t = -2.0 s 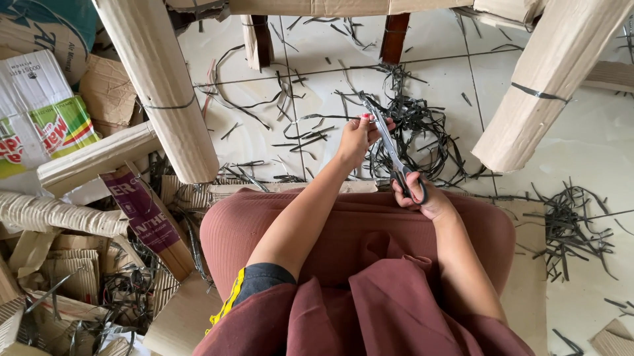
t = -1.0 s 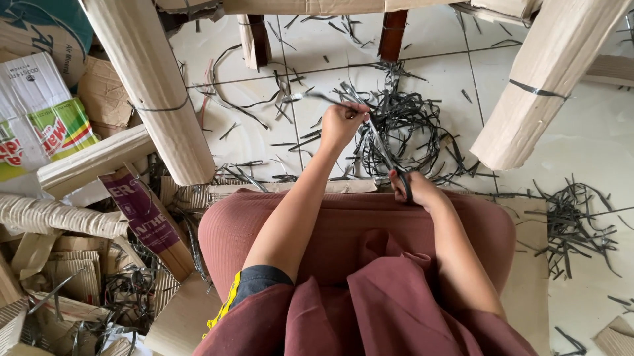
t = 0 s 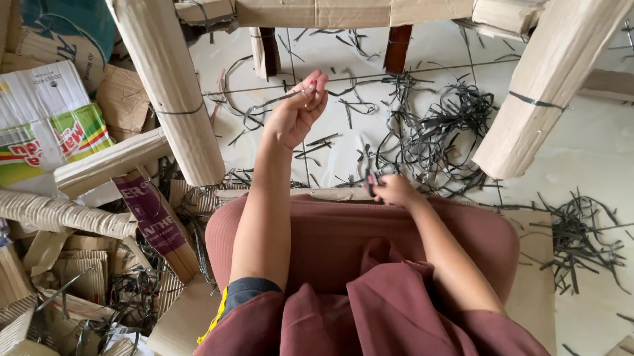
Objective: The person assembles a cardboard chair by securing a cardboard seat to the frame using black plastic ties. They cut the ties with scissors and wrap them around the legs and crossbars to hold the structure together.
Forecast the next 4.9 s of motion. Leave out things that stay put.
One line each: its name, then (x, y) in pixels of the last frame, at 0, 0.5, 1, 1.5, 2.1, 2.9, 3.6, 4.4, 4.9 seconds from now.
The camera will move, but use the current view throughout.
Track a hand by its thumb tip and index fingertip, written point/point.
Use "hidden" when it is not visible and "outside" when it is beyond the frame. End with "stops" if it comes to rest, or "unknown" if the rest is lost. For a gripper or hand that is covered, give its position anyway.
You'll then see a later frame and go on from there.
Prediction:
scissors with black and red handles: (369, 174) (337, 162) stops
black plastic tie strip: (287, 96) (310, 119) (373, 151) (376, 162) (355, 147) (382, 151) (384, 151) (390, 149) (387, 147)
left hand: (312, 87)/(316, 73) (332, 122)/(339, 110) (356, 161)/(365, 162) (368, 146)/(369, 146) (359, 126)/(360, 124) (382, 147)/(382, 151) (380, 150)/(379, 143) (388, 148)/(391, 142) (383, 147)/(387, 142)
right hand: (372, 191)/(374, 192) (343, 142)/(354, 121) (391, 132)/(382, 136) (379, 169)/(387, 164) (365, 190)/(365, 191) (385, 148)/(384, 152) (386, 149)/(385, 152) (393, 147)/(396, 148) (391, 147)/(391, 146)

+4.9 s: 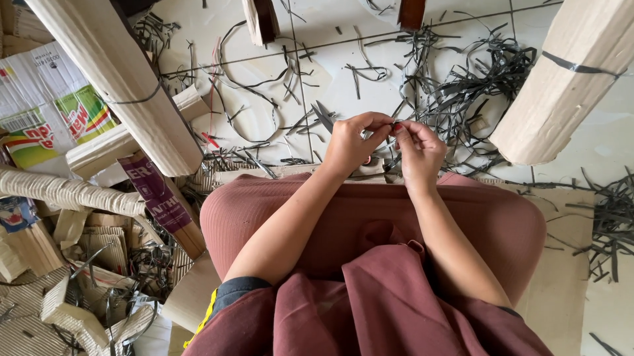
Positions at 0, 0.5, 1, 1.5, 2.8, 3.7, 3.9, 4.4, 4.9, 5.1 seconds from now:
black plastic tie strip: (393, 126) (392, 126) (394, 126) (399, 126) (387, 129) (381, 137) (384, 136) (391, 120) (391, 130) (390, 129)
right hand: (399, 126)/(399, 124) (398, 127)/(395, 122) (398, 125)/(397, 124) (405, 125)/(400, 126) (394, 124)/(392, 126) (361, 161)/(365, 159) (357, 168)/(361, 167) (398, 123)/(403, 116) (391, 125)/(398, 127) (393, 125)/(399, 127)

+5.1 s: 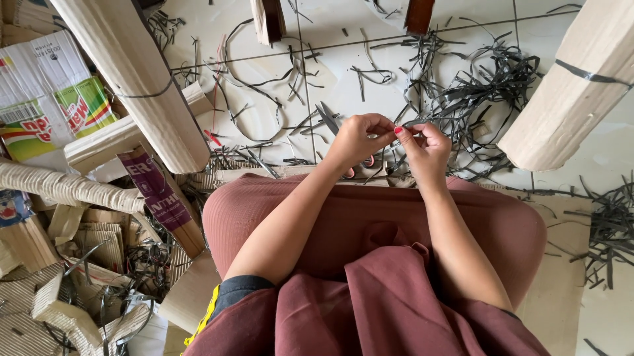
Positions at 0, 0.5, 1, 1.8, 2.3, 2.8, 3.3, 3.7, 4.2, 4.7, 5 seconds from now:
right hand: (399, 128)/(405, 130) (397, 128)/(405, 131) (397, 128)/(403, 129) (397, 128)/(404, 129) (399, 127)/(405, 129) (407, 126)/(413, 131) stops

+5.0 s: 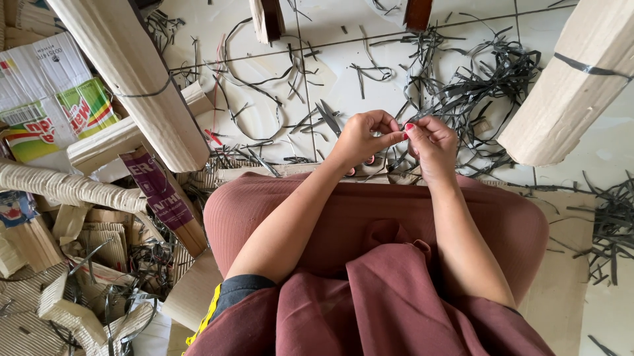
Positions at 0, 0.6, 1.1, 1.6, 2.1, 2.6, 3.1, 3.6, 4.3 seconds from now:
black plastic tie strip: (405, 129) (399, 125) (403, 123) (405, 123) (402, 125) (396, 115) (356, 145) (419, 148) (424, 152)
left hand: (404, 138)/(398, 133) (396, 122)/(400, 121) (397, 124)/(401, 121) (398, 130)/(401, 124) (395, 125)/(397, 125) (375, 101)/(381, 105) (323, 71)/(329, 76) (412, 158)/(396, 165) (416, 169)/(406, 180)
right hand: (409, 125)/(410, 129) (398, 134)/(399, 133) (406, 127)/(412, 116) (408, 124)/(410, 120) (400, 124)/(402, 124) (422, 118)/(420, 118) (384, 163)/(385, 167) (459, 107)/(450, 123) (457, 106)/(450, 123)

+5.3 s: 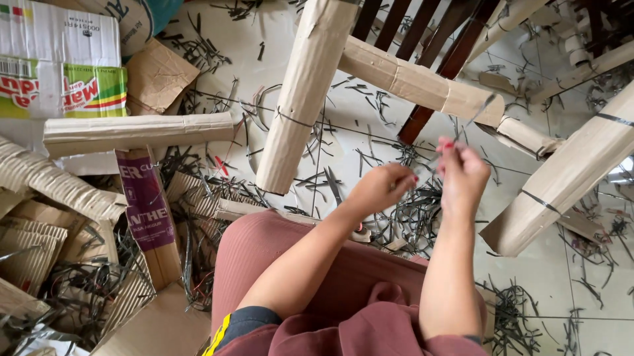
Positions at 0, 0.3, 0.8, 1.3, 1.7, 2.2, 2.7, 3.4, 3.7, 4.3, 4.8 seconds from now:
black plastic tie strip: (436, 156) (410, 105) (399, 106) (397, 103) (390, 102) (387, 107) (381, 103) (388, 96) (413, 79) stops
left hand: (415, 179)/(413, 183) (394, 135)/(393, 136) (383, 133)/(386, 133) (379, 128)/(382, 130) (385, 122)/(391, 124) (384, 129)/(390, 125) (378, 124)/(388, 120) (379, 122)/(377, 127) (389, 129)/(390, 136) (411, 93)/(420, 84) (407, 96)/(413, 86)
right hand: (448, 143)/(441, 142) (420, 78)/(431, 71) (409, 75)/(406, 63) (384, 90)/(405, 89) (381, 94)/(403, 85) (379, 101)/(403, 78) (376, 109)/(401, 62) (403, 86)/(401, 68) (406, 89)/(416, 71) (414, 104)/(416, 104) (414, 90)/(414, 95)

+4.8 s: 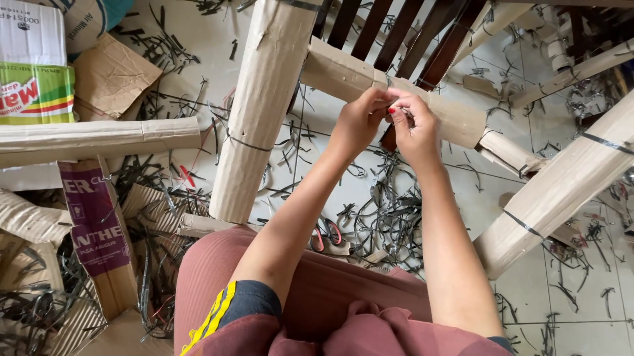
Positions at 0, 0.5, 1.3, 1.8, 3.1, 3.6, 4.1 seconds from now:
black plastic tie strip: (389, 95) (387, 92) (382, 109) (391, 102) (402, 95) (400, 101) (390, 97)
left hand: (384, 108)/(391, 98) (381, 108)/(384, 97) (380, 124)/(384, 113) (368, 124)/(360, 112) (389, 102)/(397, 97) (394, 108)/(389, 85) (392, 110)/(378, 79)
right hand: (391, 104)/(391, 109) (422, 116)/(399, 128) (387, 105)/(378, 90) (397, 102)/(397, 103) (400, 105)/(401, 109) (402, 88)/(400, 89) (400, 103)/(395, 102)

